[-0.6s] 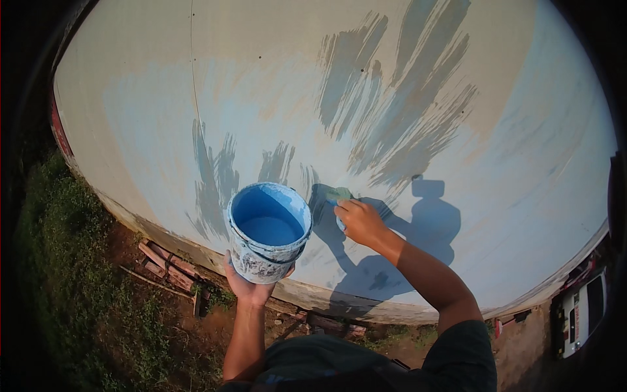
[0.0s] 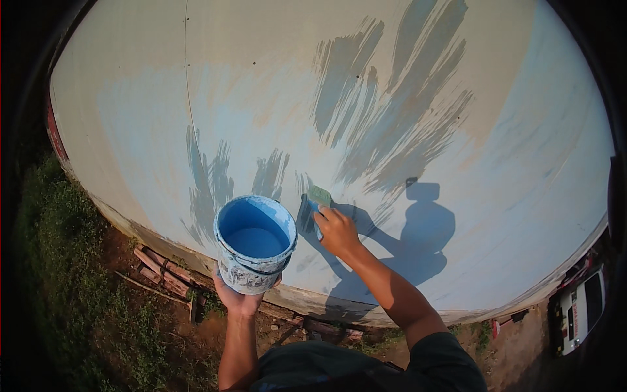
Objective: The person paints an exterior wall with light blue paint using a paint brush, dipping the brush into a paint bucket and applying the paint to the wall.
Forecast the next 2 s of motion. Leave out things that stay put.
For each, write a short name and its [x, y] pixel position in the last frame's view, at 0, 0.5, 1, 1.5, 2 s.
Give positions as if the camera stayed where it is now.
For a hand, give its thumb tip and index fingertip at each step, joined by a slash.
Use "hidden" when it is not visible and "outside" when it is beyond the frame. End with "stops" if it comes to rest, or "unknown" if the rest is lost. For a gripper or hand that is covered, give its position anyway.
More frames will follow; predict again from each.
paint bucket with blue interior: [255, 245] [248, 250] [253, 251] [255, 245] [242, 245]
blue-handled paint brush: [318, 206] [396, 154] [389, 151] [330, 168] [296, 198]
left hand: [215, 259]/[243, 239] [208, 267]/[234, 246] [212, 266]/[241, 245] [212, 261]/[242, 241] [205, 264]/[230, 243]
right hand: [325, 224]/[319, 212] [386, 183]/[386, 170] [377, 177]/[379, 163] [330, 181]/[328, 170] [302, 209]/[296, 200]

